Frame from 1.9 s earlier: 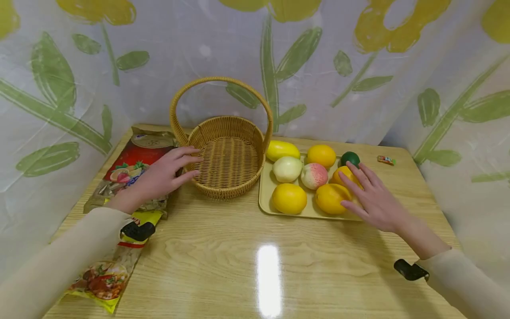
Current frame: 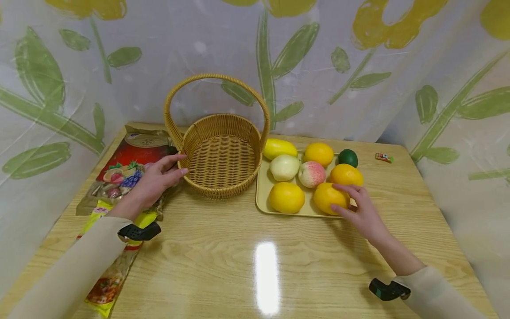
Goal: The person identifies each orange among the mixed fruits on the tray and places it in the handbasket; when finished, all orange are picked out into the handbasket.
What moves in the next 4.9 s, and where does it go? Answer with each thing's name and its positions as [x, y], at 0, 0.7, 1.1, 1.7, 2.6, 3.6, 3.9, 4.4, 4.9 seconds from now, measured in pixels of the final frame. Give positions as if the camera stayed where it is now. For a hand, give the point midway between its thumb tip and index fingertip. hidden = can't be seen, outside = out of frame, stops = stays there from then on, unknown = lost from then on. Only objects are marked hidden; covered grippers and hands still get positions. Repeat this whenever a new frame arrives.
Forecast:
orange: [330, 198] [329, 198] [329, 186] [267, 163] [223, 140] [217, 139] stops
right hand: [325, 195] [320, 197] [320, 181] [253, 153] [214, 127] [204, 129] [227, 154] [299, 179] [300, 194]

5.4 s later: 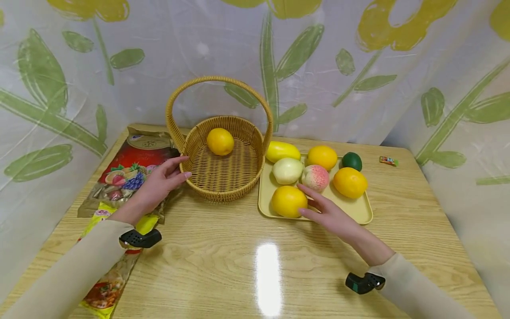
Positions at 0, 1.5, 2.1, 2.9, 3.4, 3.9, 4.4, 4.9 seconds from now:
orange: [289, 201] [294, 202] [293, 201] [290, 195] [281, 183] [250, 160] [239, 143] [231, 143]
right hand: [292, 196] [287, 196] [287, 196] [281, 190] [273, 173] [241, 149] [230, 131] [222, 133]

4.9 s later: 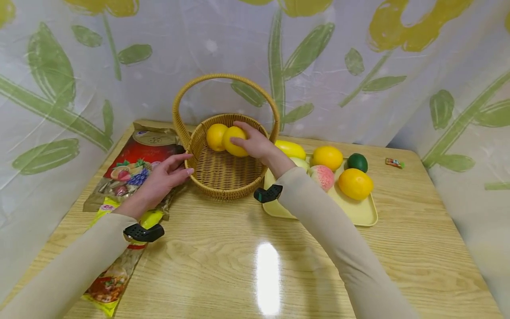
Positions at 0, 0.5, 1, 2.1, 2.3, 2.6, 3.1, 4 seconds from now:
orange: [237, 141] [242, 143] [242, 145] [247, 146] stops
right hand: [227, 131] [230, 134] [231, 136] [245, 180] [270, 191] [314, 184] [354, 171] [340, 178]

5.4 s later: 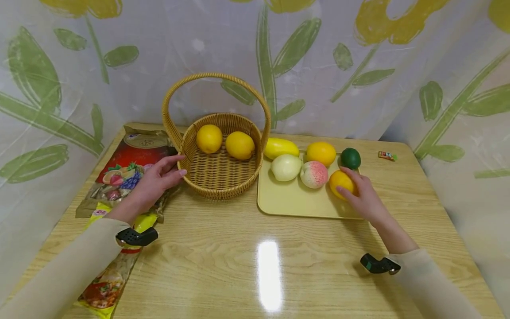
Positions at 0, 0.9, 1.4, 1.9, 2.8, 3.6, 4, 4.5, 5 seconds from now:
orange: [344, 184] [323, 157] [245, 150] [210, 160] [202, 170] stops
right hand: [332, 177] [314, 150] [234, 141] [195, 154] [190, 162] [209, 165] [275, 165] [331, 144] [320, 139]

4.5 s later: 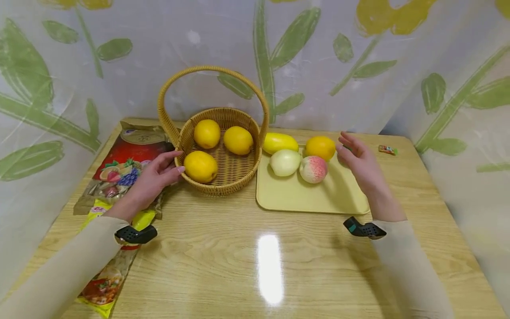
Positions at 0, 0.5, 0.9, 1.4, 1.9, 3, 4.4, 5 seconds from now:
orange: [320, 148] [320, 148] [320, 149] [320, 148] [320, 147] [318, 147] [280, 155] [248, 152]
right hand: [330, 139] [320, 134] [310, 139] [308, 144] [308, 144] [306, 144] [266, 148] [233, 148]

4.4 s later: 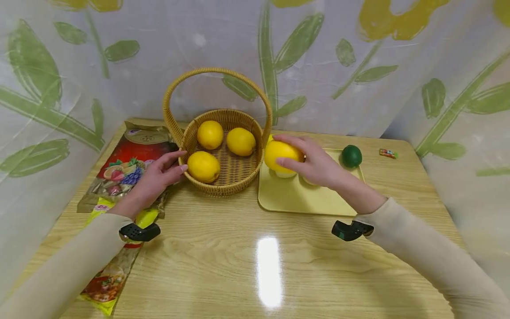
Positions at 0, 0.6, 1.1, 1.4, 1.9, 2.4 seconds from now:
orange: [283, 156] [252, 153] [238, 150] [237, 155] [238, 165] [237, 166]
right hand: [269, 149] [237, 149] [221, 147] [221, 153] [222, 165] [223, 168]

